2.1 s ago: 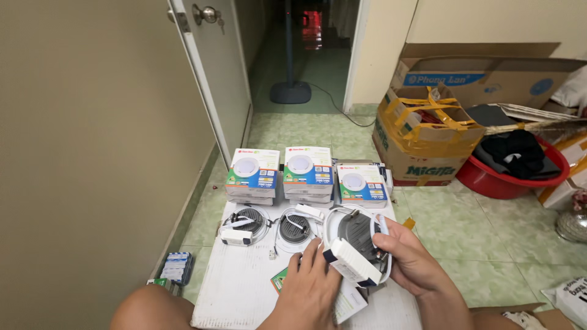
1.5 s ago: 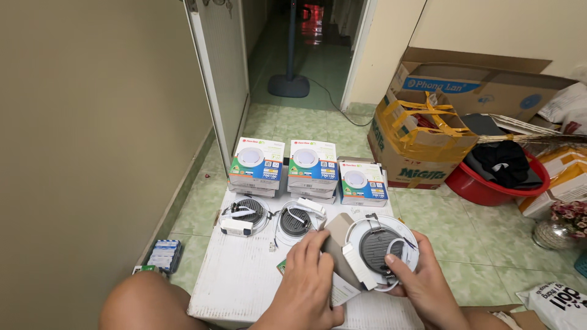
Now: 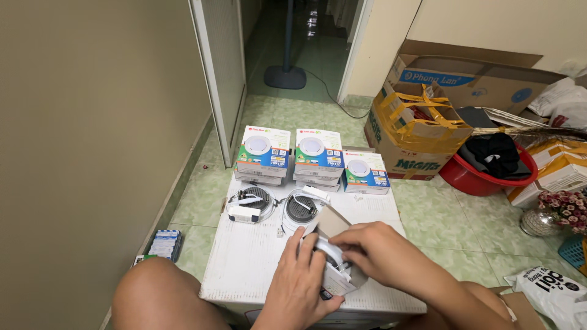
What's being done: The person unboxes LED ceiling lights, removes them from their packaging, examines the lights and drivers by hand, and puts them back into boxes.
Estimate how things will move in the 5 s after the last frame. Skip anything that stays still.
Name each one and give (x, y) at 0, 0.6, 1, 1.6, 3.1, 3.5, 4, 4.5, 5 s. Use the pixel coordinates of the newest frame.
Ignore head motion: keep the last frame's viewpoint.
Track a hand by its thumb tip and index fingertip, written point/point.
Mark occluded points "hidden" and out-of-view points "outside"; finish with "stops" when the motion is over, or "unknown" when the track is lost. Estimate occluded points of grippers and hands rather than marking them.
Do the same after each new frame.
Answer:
round LED downlight with driver: (330, 261) (287, 250) (323, 244) (354, 264) stops
LED downlight retail box: (332, 266) (289, 260) (329, 257) (337, 265) stops
small white wire connector: (360, 198) (360, 198) (358, 199) (357, 200) (369, 209) (370, 206) (373, 201) (372, 203) (374, 208)
left hand: (341, 299)/(321, 258) (290, 265)/(269, 256) (325, 261)/(309, 252) (319, 226)/(317, 216) (367, 223)/(371, 201) (369, 221)/(370, 195) (374, 213)/(370, 193) (376, 214)/(368, 188) (376, 220)/(372, 198)
right hand: (343, 255)/(328, 244) (377, 200)/(369, 194) (361, 202)/(361, 197) (360, 205)/(358, 189) (373, 221)/(366, 203) (373, 225)/(374, 192) (378, 213)/(375, 193) (378, 217)/(373, 194) (374, 224)/(373, 196)

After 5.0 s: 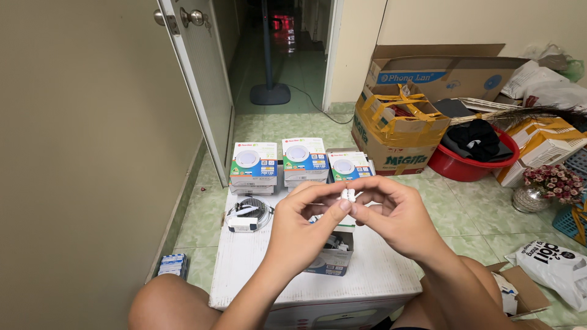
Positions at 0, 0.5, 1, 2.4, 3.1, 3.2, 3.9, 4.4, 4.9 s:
round LED downlight with driver: (337, 242) (337, 242) (337, 242) (337, 242) (337, 242) (337, 242) (337, 242) (311, 238) hidden
LED downlight retail box: (333, 257) (333, 257) (333, 257) (333, 257) (307, 253) (305, 252) (317, 258) (322, 256) (325, 250)
small white wire connector: (349, 195) (349, 196) (348, 197) (347, 201) (313, 253) (314, 254) hidden hidden hidden
left hand: (348, 203)/(343, 186) (342, 198)/(344, 188) (347, 200)/(343, 193) (343, 204)/(342, 196) (300, 232)/(311, 208) (301, 229)/(308, 212) (304, 230)/(311, 220) (296, 245)/(314, 230) (310, 245)/(310, 230)
right hand: (351, 209)/(348, 186) (349, 208)/(350, 187) (346, 211)/(349, 193) (344, 216)/(348, 195) (315, 261)/(310, 251) (317, 261)/(312, 252) (325, 240)/(319, 234) (344, 244)/(331, 226) (343, 252)/(333, 237)

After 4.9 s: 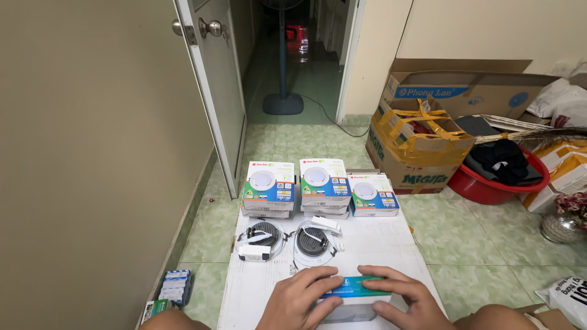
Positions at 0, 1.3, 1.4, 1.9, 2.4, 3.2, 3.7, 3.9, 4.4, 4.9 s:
LED downlight retail box: (353, 298) (351, 291) (347, 282) (320, 170) (328, 177) (327, 177) (323, 180) (323, 180) (337, 175) (332, 174)
LED downlight retail box: (372, 193) (372, 193) (372, 193) (374, 188) (380, 208) (387, 261) stops
stack of LED downlight boxes: (324, 190) (324, 190) (324, 190) (324, 190) (324, 190) (324, 190) (327, 206) (327, 206) (337, 202) (333, 201)
left hand: (339, 299)/(340, 280) (346, 310)/(305, 257) (338, 295)/(311, 252) (312, 162)/(290, 164) (324, 170)/(299, 170) (357, 220)/(308, 205) (349, 217)/(294, 207) (350, 214)/(295, 206) (361, 210)/(311, 200) (353, 212)/(307, 200)
right hand: (374, 303)/(362, 284) (371, 300)/(371, 264) (370, 290)/(373, 249) (361, 202)/(380, 194) (365, 224)/(386, 212) (354, 225)/(355, 172) (354, 227)/(351, 175) (345, 221)/(348, 171) (388, 216)/(377, 167) (403, 214)/(383, 172)

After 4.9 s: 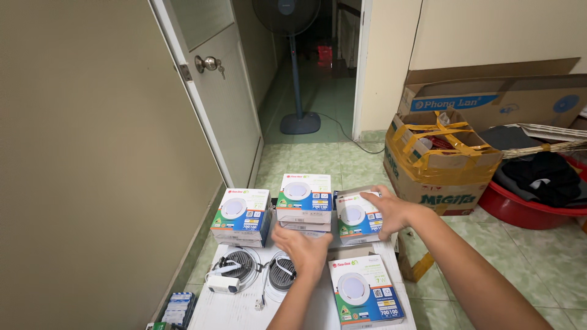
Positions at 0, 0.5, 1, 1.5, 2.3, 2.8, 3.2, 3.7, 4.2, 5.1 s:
LED downlight retail box: (305, 196) (307, 198) (302, 205) (296, 207) (284, 208) (282, 203) (277, 203) (277, 206) stops
stack of LED downlight boxes: (305, 225) (306, 228) (298, 238) (286, 240) (267, 240) (267, 232) (262, 230) (266, 233) (277, 235) (281, 237)
left hand: (329, 237)/(278, 224) (325, 242)/(283, 230) (281, 237)/(279, 231) (286, 243)/(273, 235) (232, 245)/(221, 203) (231, 239)/(220, 203) (226, 243)/(219, 213) (231, 247)/(226, 223) (231, 247)/(226, 232) outside
right hand: (382, 241)/(363, 193) (313, 203)/(311, 173) (299, 203)/(317, 201) (288, 206)/(313, 208) (280, 204)/(302, 211) (279, 199)/(300, 202) (273, 199)/(297, 200) (291, 249)/(295, 203) (287, 243)/(298, 224) outside

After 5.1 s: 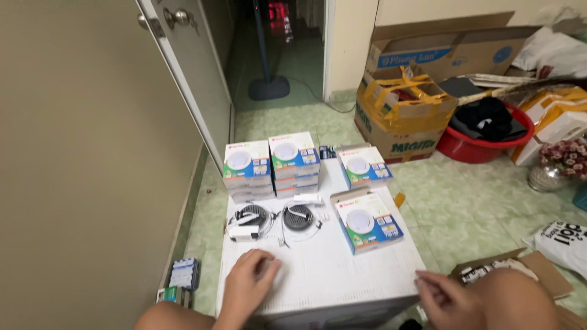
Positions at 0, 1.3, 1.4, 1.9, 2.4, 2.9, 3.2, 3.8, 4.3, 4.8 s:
round LED downlight with driver: (298, 217) (299, 231) (301, 229) (302, 217) (325, 263) (365, 267) (377, 269) (403, 260) (420, 245) (365, 262)
left hand: (279, 263)/(274, 265) (299, 245)/(300, 219) (302, 243)/(302, 217) (309, 228)/(304, 206) (317, 275)/(322, 237) (326, 258)/(331, 252) (328, 255)/(327, 244) (354, 271)/(337, 246) (305, 258)/(313, 252) (316, 271)/(330, 235)
right hand: (420, 282)/(419, 273) outside outside outside (337, 312)/(353, 243) (366, 306)/(350, 256) (379, 313)/(377, 236) (426, 293)/(387, 251) (440, 287)/(409, 227) (394, 326)/(346, 216)

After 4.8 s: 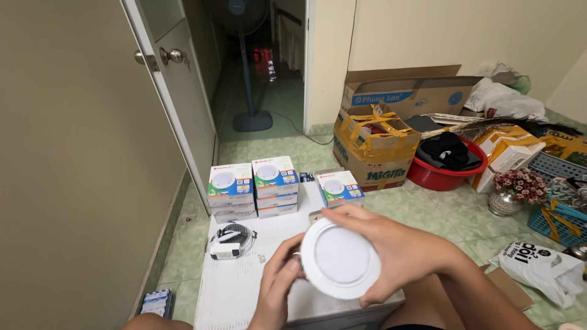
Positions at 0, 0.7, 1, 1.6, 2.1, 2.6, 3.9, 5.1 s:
round LED downlight with driver: (340, 257) (322, 220) (325, 220) (337, 219) (336, 217) (325, 209) (325, 231) (332, 201)
left hand: (297, 262)/(309, 234) (294, 237)/(299, 205) (297, 236)/(306, 207) (334, 254)/(319, 199) (323, 243)/(313, 202) (301, 220)/(306, 209) (303, 257)/(305, 209) (301, 208)/(307, 210)
right hand: (364, 306)/(322, 212) (350, 233)/(347, 203) (352, 234)/(351, 203) (352, 219)/(339, 208) (361, 217)/(344, 200) (361, 204)/(339, 196) (364, 244)/(352, 205) (362, 199)/(351, 211)

